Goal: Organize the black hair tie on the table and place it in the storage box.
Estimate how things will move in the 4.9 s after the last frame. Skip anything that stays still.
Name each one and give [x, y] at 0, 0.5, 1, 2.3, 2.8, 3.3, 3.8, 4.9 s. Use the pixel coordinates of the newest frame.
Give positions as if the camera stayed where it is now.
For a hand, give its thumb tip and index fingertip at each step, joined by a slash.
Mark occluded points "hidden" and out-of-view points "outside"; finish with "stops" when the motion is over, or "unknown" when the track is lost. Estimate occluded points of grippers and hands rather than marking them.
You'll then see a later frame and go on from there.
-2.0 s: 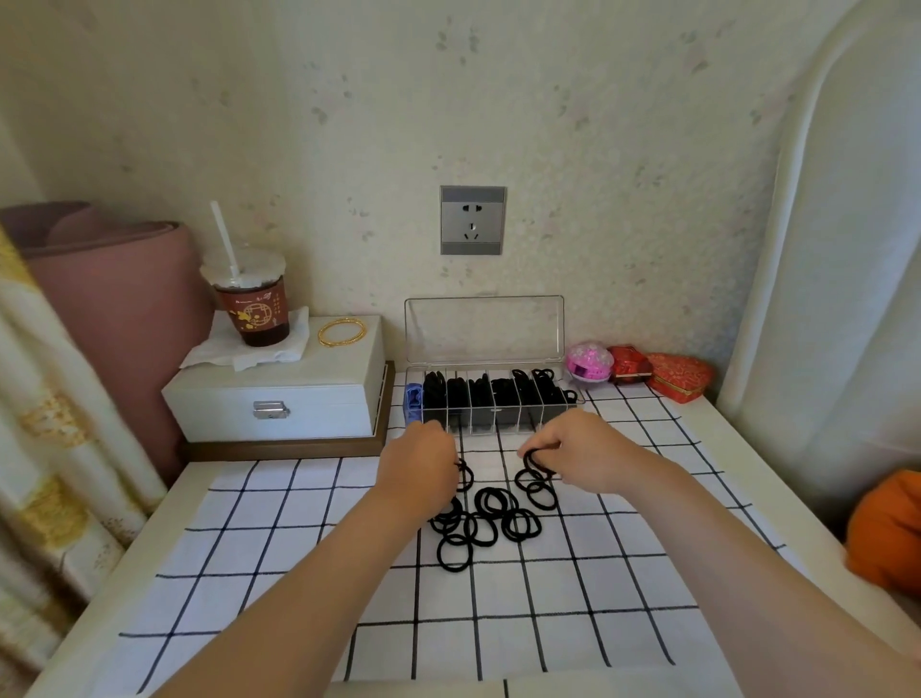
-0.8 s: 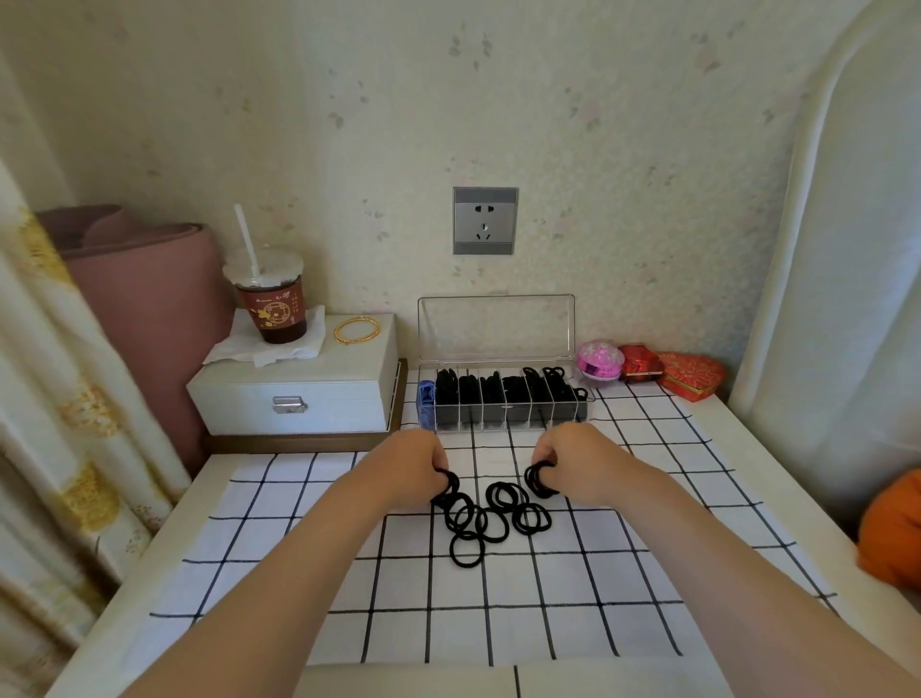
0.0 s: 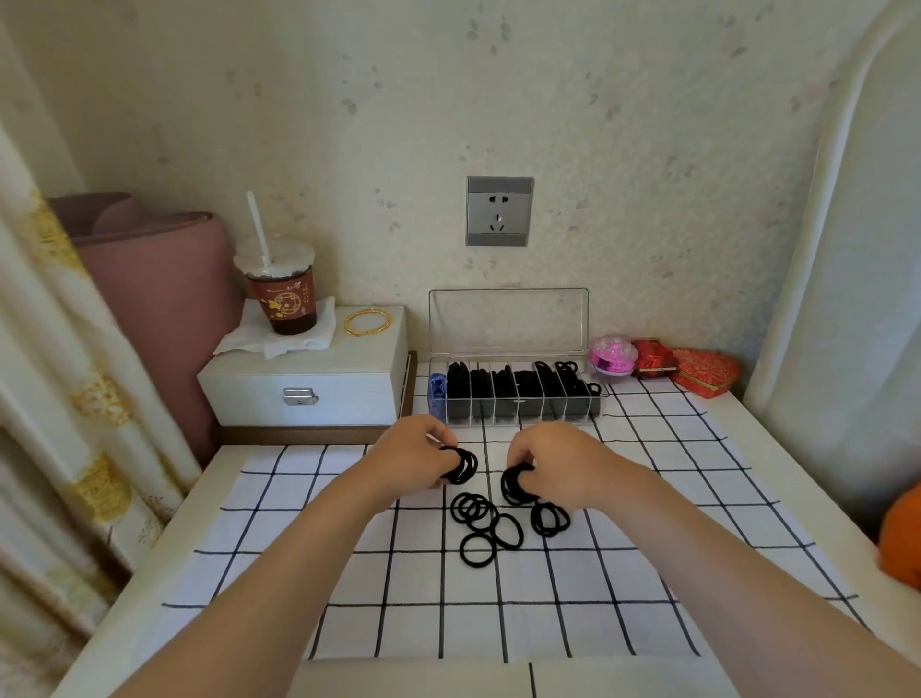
bunch of black hair ties: [515, 484] [500, 449] [500, 454] [600, 360] [579, 361] [574, 372] [585, 374] [577, 380]
left hand: [456, 456]/[455, 447] [500, 443]/[507, 438] [496, 447]/[510, 439] [549, 363]/[556, 353] [557, 370]/[566, 349] [578, 376]/[579, 348] [584, 369]/[589, 352] [580, 382]/[579, 348]
right hand: [519, 474]/[507, 475] [513, 445]/[496, 442] [504, 453]/[492, 442] [597, 354]/[596, 353] [582, 358]/[583, 369] [587, 370]/[576, 373] [607, 377]/[584, 370] [598, 383]/[592, 393]

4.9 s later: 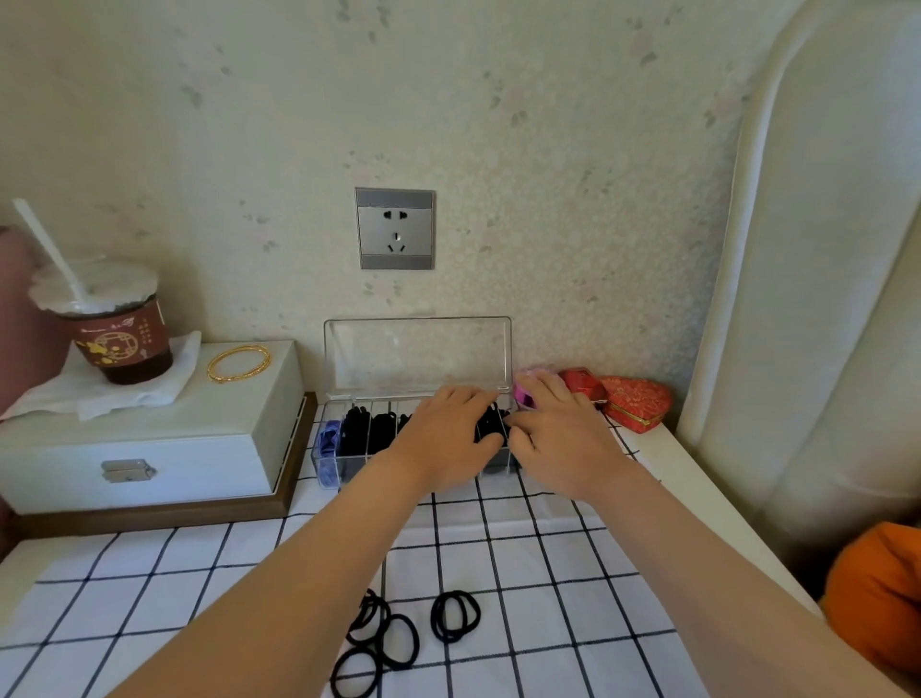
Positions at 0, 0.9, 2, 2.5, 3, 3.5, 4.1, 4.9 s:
bunch of black hair ties: [494, 426] [488, 433] [477, 440] stops
bunch of black hair ties: [381, 635] [381, 635] [379, 631] [375, 625] [377, 627] [374, 575] [377, 562] [383, 553]
left hand: [498, 428]/[498, 386] [473, 434]/[485, 402] [360, 579]/[381, 571] [336, 573]/[350, 564] [344, 678]/[367, 656] [360, 568]/[373, 561] [370, 568]/[394, 556] [383, 552]/[400, 540]
right hand: [517, 429]/[514, 437] [506, 434]/[483, 415] [428, 564]/[410, 539] [398, 617]/[373, 620] [424, 566]/[394, 552] [370, 573]/[363, 570] [377, 550]/[369, 553] [384, 545]/[390, 535]

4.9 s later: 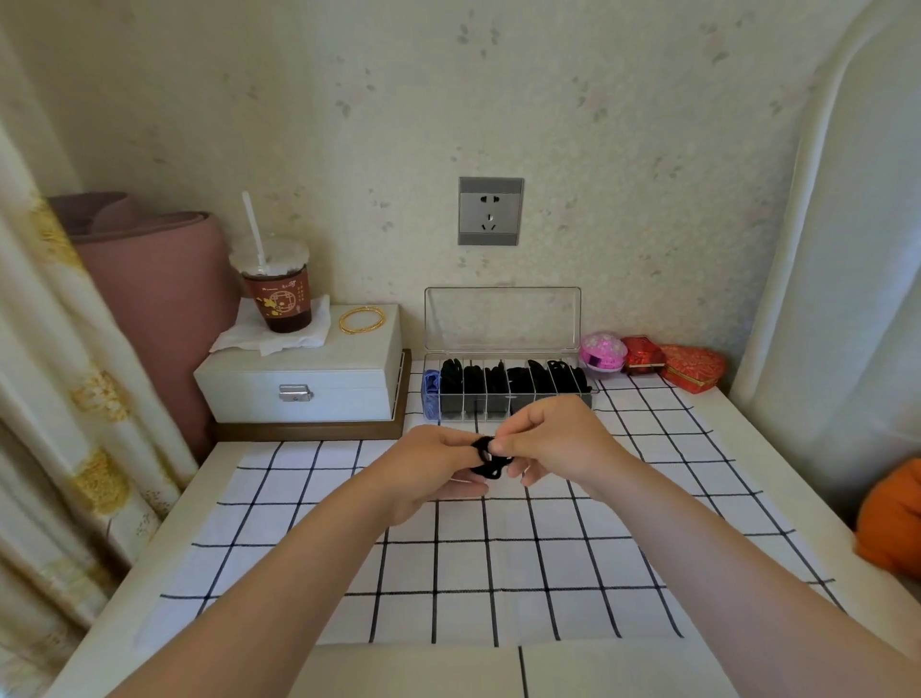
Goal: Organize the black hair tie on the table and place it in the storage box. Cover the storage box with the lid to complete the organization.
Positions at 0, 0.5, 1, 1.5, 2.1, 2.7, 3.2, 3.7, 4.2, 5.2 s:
bunch of black hair ties: [489, 456] [492, 449] [520, 371] [507, 368] [520, 371] [509, 370] [505, 372] [516, 376] [505, 375] [519, 373]
left hand: [490, 454]/[500, 449] [490, 447]/[505, 434] [499, 370]/[505, 361] [504, 365]/[507, 342] [514, 367]/[513, 355] [511, 367]/[518, 347] [494, 357]/[506, 352] [513, 369]/[518, 358] [485, 354]/[497, 337] [472, 314]/[477, 279]
right hand: [492, 448]/[496, 442] [492, 443]/[497, 415] [524, 369]/[530, 362] [514, 359]/[518, 366] [529, 345]/[518, 349] [511, 364]/[508, 365] [519, 377]/[520, 391] [532, 368]/[520, 384] [531, 365]/[523, 381] [577, 308]/[574, 283]

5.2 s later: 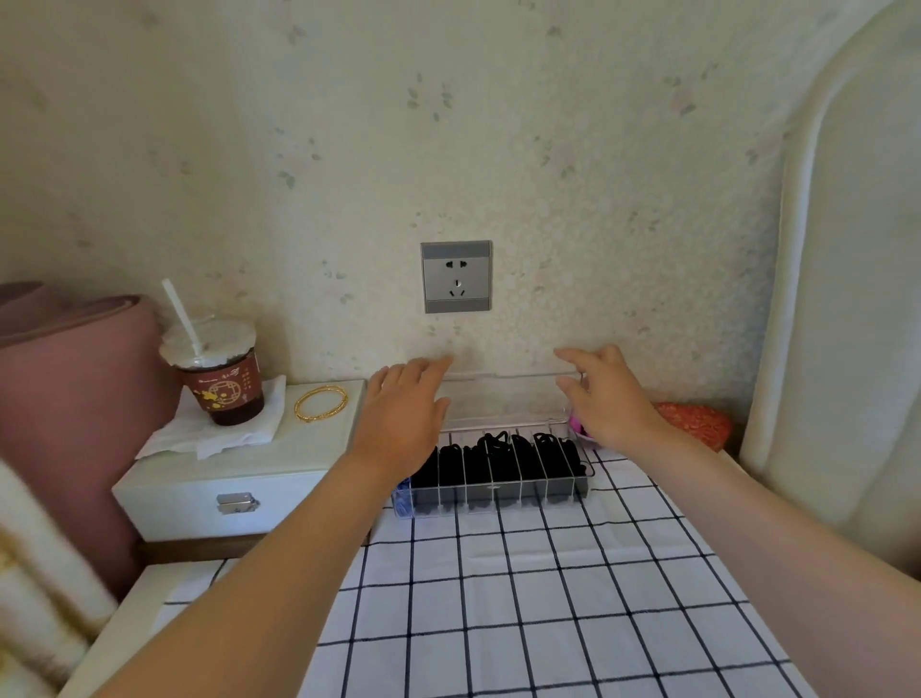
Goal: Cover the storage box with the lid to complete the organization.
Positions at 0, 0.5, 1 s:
clear plastic storage box lid: [497, 399] [491, 447] [490, 450]
left hand: [443, 393]/[447, 351] [450, 487]/[455, 451] [445, 483]/[451, 431]
right hand: [561, 377]/[556, 348] [570, 484]/[559, 444] [573, 492]/[557, 451]

